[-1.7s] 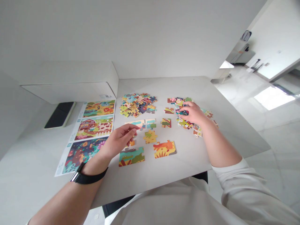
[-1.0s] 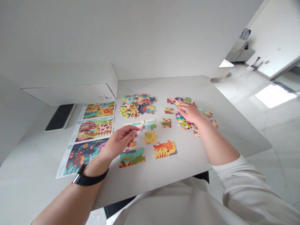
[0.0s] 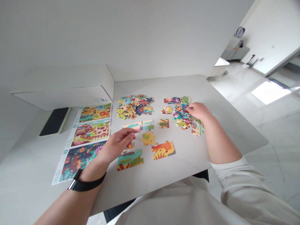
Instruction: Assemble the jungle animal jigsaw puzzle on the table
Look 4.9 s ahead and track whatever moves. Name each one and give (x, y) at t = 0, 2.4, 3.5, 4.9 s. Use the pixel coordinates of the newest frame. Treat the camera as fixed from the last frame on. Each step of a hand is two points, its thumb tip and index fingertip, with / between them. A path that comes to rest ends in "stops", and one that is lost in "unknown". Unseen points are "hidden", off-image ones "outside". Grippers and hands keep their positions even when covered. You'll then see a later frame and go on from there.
purple puzzle piece: (186, 109) (191, 106) (171, 116) (182, 107)
left hand: (136, 133)/(137, 133) (139, 137)/(141, 138) (161, 159)/(162, 156) (151, 143)/(152, 143)
right hand: (186, 108)/(186, 110) (188, 110)/(188, 106) (170, 117)/(170, 114) (184, 109)/(181, 108)

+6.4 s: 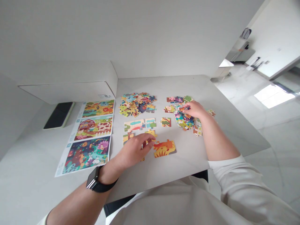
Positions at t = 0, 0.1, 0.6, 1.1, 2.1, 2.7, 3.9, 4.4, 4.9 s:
red and white striped puzzle piece: (183, 109) (183, 108) (185, 107) (179, 103) (151, 125) (151, 125) (155, 129) (187, 100) (177, 105)
left hand: (154, 142)/(155, 141) (154, 142)/(155, 141) (155, 142)/(156, 141) (153, 142)/(155, 140) (147, 132)/(146, 137) (147, 132)/(145, 138) (151, 135)/(148, 140) stops
right hand: (182, 111)/(182, 108) (184, 109)/(183, 107) (181, 110)/(182, 106) (182, 104)/(184, 102) (156, 128)/(156, 124) (155, 129)/(155, 123) (158, 127)/(159, 127) (190, 100)/(190, 101) (180, 106)/(179, 103)

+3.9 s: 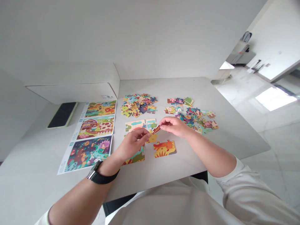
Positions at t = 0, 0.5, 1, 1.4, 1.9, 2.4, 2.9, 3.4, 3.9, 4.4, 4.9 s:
red and white striped puzzle piece: (155, 129) (188, 101) (177, 106) (174, 106) stops
pale mint puzzle piece: hidden hidden hidden hidden hidden hidden hidden (185, 112) (179, 121) stops
left hand: (152, 135)/(149, 140) (151, 135)/(150, 140) (151, 136)/(151, 140) (152, 137)/(151, 140) (153, 138)/(152, 141) (154, 138)/(152, 142) stops
right hand: (159, 128)/(159, 127) (190, 101)/(191, 102) (181, 107)/(179, 104) (179, 118)/(178, 114) (190, 112)/(190, 110) (194, 125)/(191, 121) (188, 122)/(188, 120) (188, 112)/(188, 110) (196, 121)/(192, 118) (192, 116)/(189, 111) (180, 113)/(179, 109)

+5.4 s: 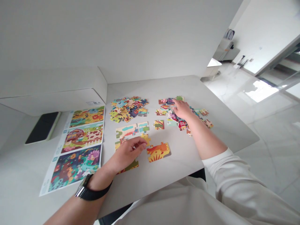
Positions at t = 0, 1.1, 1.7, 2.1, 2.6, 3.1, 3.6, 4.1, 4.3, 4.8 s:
yellow and orange puzzle piece: hidden hidden (178, 106) (178, 105) (175, 105) (163, 114) (159, 116) (158, 117) (158, 118) (158, 136)
left hand: (147, 144)/(146, 146) (146, 144)/(147, 146) (145, 144)/(148, 147) (146, 144)/(147, 147) (146, 144)/(147, 146) (145, 144)/(146, 145) (143, 143)/(146, 145) (143, 142)/(145, 145) (144, 142)/(145, 145) (151, 157)/(156, 154)
right hand: (174, 107)/(172, 101) (180, 107)/(181, 104) (177, 109)/(180, 105) (181, 105)/(181, 101) (177, 105)/(180, 103) (166, 113)/(170, 110) (163, 115)/(167, 113) (162, 117)/(165, 113) (161, 118)/(164, 115) (161, 136)/(161, 133)

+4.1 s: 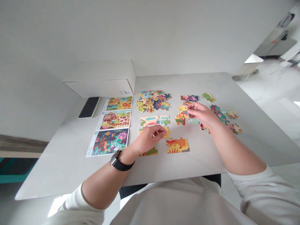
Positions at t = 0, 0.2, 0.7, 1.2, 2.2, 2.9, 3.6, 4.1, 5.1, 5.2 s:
yellow and orange puzzle piece: (183, 111) (183, 112) (180, 129) stops
left hand: (166, 133)/(166, 136) (165, 133)/(166, 136) (171, 147)/(176, 146) (175, 165)/(182, 157) (175, 164)/(183, 155) (175, 163)/(182, 155) (175, 162)/(181, 157) (174, 154)/(178, 153) stops
right hand: (185, 112)/(188, 109) (185, 113)/(187, 111) (182, 131)/(182, 128) (184, 132)/(182, 129) (184, 134)/(182, 130) (184, 137)/(182, 131) (183, 138)/(181, 130) (190, 110)/(185, 105) (193, 103)/(194, 100) (192, 104)/(194, 100)

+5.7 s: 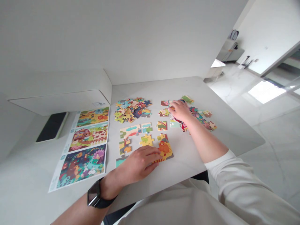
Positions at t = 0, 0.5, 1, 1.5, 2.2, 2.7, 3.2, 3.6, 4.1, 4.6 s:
green and cream puzzle piece: (187, 99) (187, 99) (187, 99) (187, 99) (188, 103) (187, 103) (168, 107) (148, 133) (132, 124) (135, 125)
left hand: (158, 163)/(163, 160) (158, 163)/(163, 159) (158, 163)/(163, 160) (159, 164)/(163, 160) (158, 164)/(163, 161) (159, 164)/(163, 162) (151, 149)/(154, 146) (145, 136)/(143, 140) (131, 130)/(128, 134) (133, 130)/(130, 135)
right hand: (169, 108)/(169, 106) (166, 110)/(166, 105) (185, 103)/(186, 102) (185, 104)/(185, 103) (186, 105)/(191, 104) (184, 106)/(187, 103) (172, 113)/(169, 101) (156, 135)/(145, 124) (164, 128)/(160, 125) (162, 128)/(158, 122)

